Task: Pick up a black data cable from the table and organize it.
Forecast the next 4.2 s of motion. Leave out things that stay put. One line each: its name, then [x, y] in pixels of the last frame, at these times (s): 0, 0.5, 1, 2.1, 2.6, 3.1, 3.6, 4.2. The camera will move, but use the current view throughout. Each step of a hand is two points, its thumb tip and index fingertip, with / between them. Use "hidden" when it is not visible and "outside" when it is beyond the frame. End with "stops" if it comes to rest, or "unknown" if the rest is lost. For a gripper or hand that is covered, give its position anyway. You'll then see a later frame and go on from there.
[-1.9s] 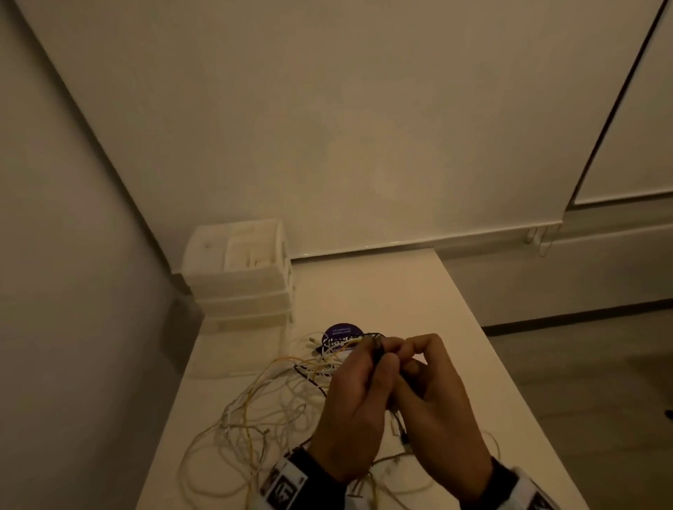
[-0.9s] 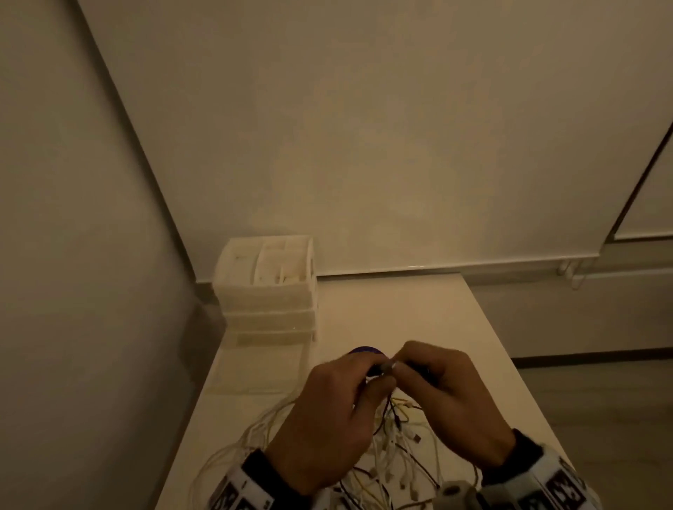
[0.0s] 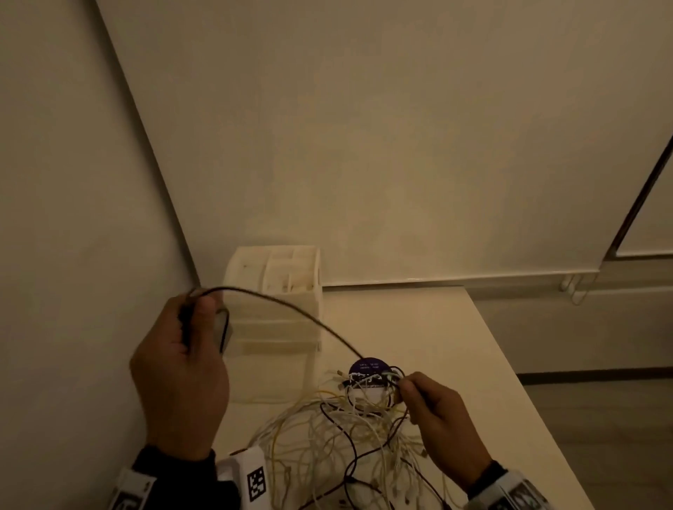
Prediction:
dark braided data cable: [300, 310] [309, 446] outside outside [389, 460] [336, 370] [337, 412] [383, 340]

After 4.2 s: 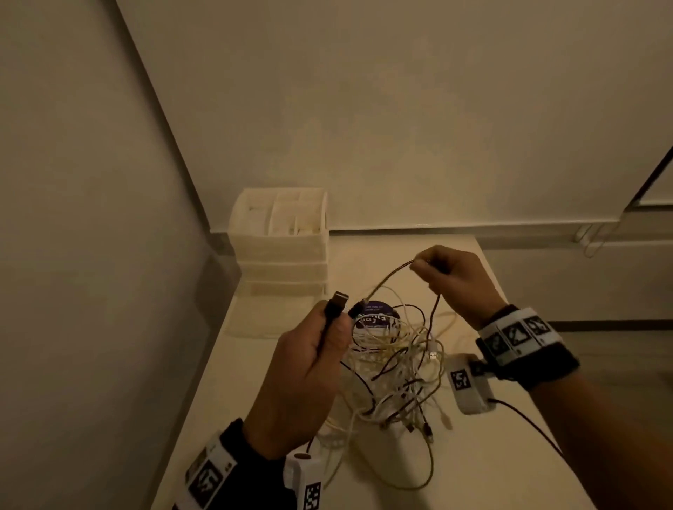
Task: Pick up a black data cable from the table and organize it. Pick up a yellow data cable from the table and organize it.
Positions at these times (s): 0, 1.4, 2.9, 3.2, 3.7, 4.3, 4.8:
dark braided data cable: [391, 273] [352, 182] [301, 362] [288, 459] [294, 490] [374, 481] [376, 450]
yellow data cable: [464, 411] [464, 411] [464, 411] [464, 411] [464, 411] [464, 411] [478, 401]
left hand: [351, 322]/[355, 345] [308, 238]/[277, 194] [215, 288]/[243, 315] [264, 331]/[240, 367] [316, 400]/[282, 441] [368, 376]/[334, 401] [387, 370]/[335, 387]
right hand: [416, 264]/[413, 270] [445, 206]/[431, 214] unknown

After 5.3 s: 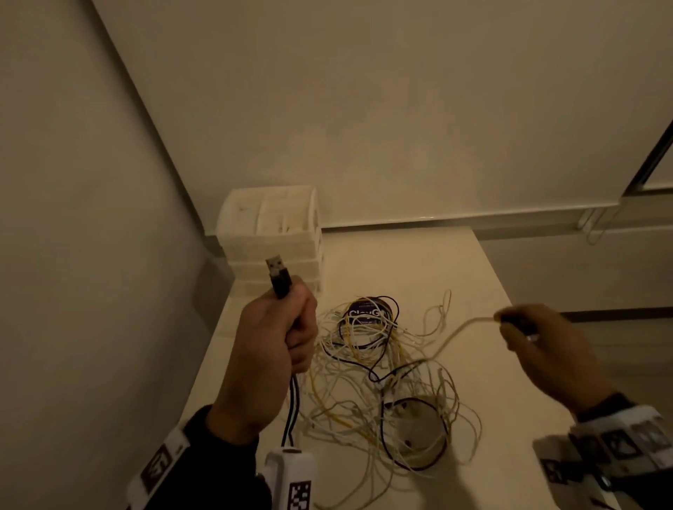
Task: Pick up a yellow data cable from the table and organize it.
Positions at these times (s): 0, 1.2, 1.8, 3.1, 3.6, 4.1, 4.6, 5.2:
dark braided data cable: [293, 405] [255, 380] [315, 328] [297, 319] [278, 331] [301, 381] [306, 391] [281, 408]
yellow data cable: [452, 334] [377, 340] [321, 278] [345, 247] [334, 241] [441, 187] [340, 175] [369, 204]
left hand: [304, 287]/[300, 330] [270, 274]/[276, 300] [315, 226]/[325, 256] [319, 203]/[324, 220] [272, 204]/[289, 222] [357, 211]/[363, 191] [363, 230]/[362, 216] [305, 224]/[302, 202]
right hand: [502, 326]/[495, 317] [376, 301]/[372, 318] [352, 313]/[342, 307] [367, 301]/[364, 321] [383, 300]/[381, 308] [392, 217]/[381, 219] [369, 253]/[359, 254] [410, 263]/[397, 269]

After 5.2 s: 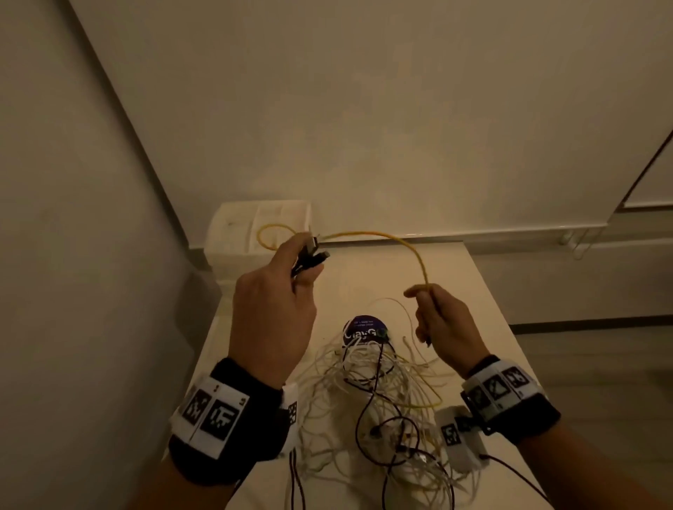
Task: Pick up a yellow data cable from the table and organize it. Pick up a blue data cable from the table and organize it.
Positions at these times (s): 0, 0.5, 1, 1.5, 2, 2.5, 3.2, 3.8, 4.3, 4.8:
dark braided data cable: [296, 478] [271, 451] outside outside outside outside [317, 463] [333, 389] outside [336, 405]
yellow data cable: [384, 236] [401, 401] [289, 474] outside outside outside [325, 469] [337, 395] outside outside
thin black data cable: [376, 384] [376, 384] [376, 384] [376, 384] [376, 384] [355, 451] [402, 350] [349, 388] [380, 354] [399, 316]
left hand: [318, 260]/[313, 235] [222, 240]/[228, 293] [236, 313]/[214, 371] [271, 394]/[247, 467] [217, 435]/[202, 505] [226, 453]/[205, 486] [343, 309]/[338, 346] [292, 233]/[309, 268] [376, 326]/[374, 317] [382, 269]/[378, 295]

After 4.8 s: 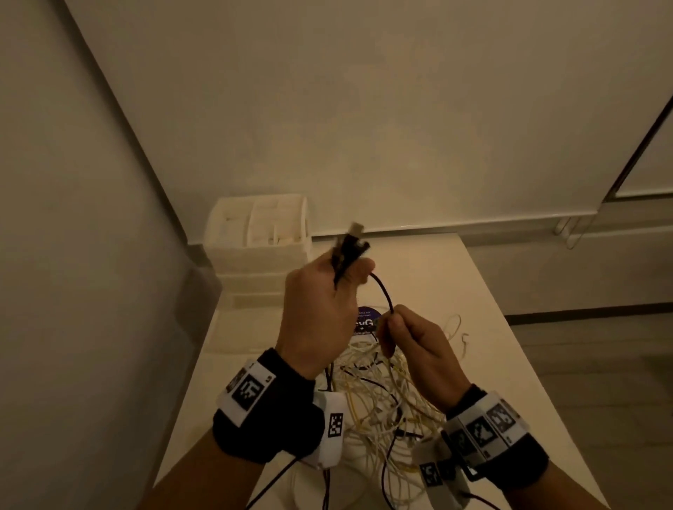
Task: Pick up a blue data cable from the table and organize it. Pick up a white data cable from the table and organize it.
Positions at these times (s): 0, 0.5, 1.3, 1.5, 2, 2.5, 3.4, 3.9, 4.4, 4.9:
dark braided data cable: [329, 379] [289, 462] [293, 344] [274, 349] [307, 450] [302, 362] [286, 409] [267, 431] [307, 487] [313, 492]
yellow data cable: [280, 492] [280, 473] [307, 359] [283, 469] [296, 471] [308, 474] [276, 423] [259, 397] outside [316, 489]
thin black data cable: [385, 292] [317, 259] [333, 251] [311, 155] [298, 158] [358, 254] [342, 297] [287, 361] outside outside
left hand: [370, 252]/[368, 277] [293, 234]/[288, 238] [266, 204]/[284, 220] [251, 213]/[247, 200] [364, 252]/[372, 232] [333, 250]/[335, 267] [319, 288]/[322, 309] [276, 270]/[275, 298] [325, 311]/[301, 356] [293, 355]/[266, 420]
right hand: [390, 311]/[383, 341] [383, 295]/[380, 316] [385, 312]/[384, 333] [400, 273]/[388, 284] [363, 252]/[361, 275] [396, 284]/[380, 297] [386, 302]/[388, 322] unknown

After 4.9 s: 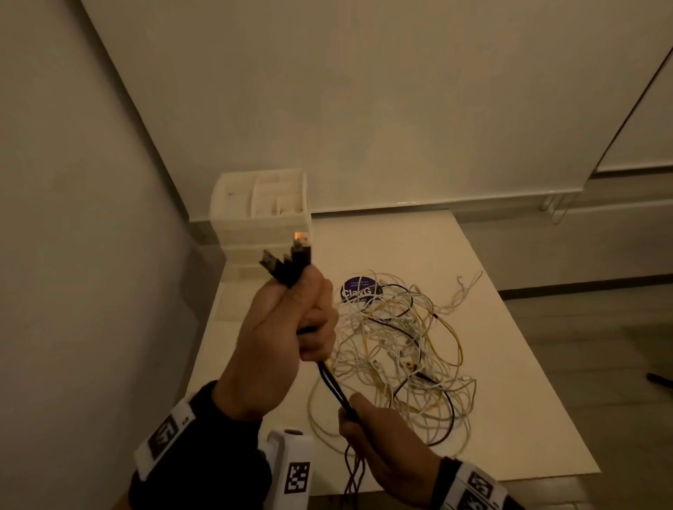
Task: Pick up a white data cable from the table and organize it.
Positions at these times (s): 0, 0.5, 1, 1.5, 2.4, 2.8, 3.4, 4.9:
dark braided data cable: [334, 389] [338, 381] [398, 382] [396, 356] [366, 327] [359, 304] [371, 257] [355, 245]
yellow data cable: [336, 387] [333, 370] [417, 396] [412, 369] [369, 331] [362, 316] hidden hidden
thin black data cable: [342, 397] [345, 391] [438, 373] [433, 353] [377, 331] [366, 316] [361, 343] [369, 351]
dark blue data cable: [447, 421] [447, 421] [432, 439] [443, 416] [404, 283] [364, 257] [394, 265] [401, 257]
left hand: [319, 268]/[298, 320] [301, 209]/[280, 265] [366, 241]/[332, 292] [371, 225]/[345, 278] [384, 234]/[381, 252] [324, 197]/[345, 227] [389, 264]/[393, 258] [371, 247]/[378, 257]
right hand: [329, 455]/[345, 447] [362, 461]/[366, 466] [468, 403]/[459, 400] [464, 376]/[467, 383] [384, 270]/[372, 251] [371, 314]/[378, 318] [392, 280]/[395, 300] [395, 272]/[389, 291]

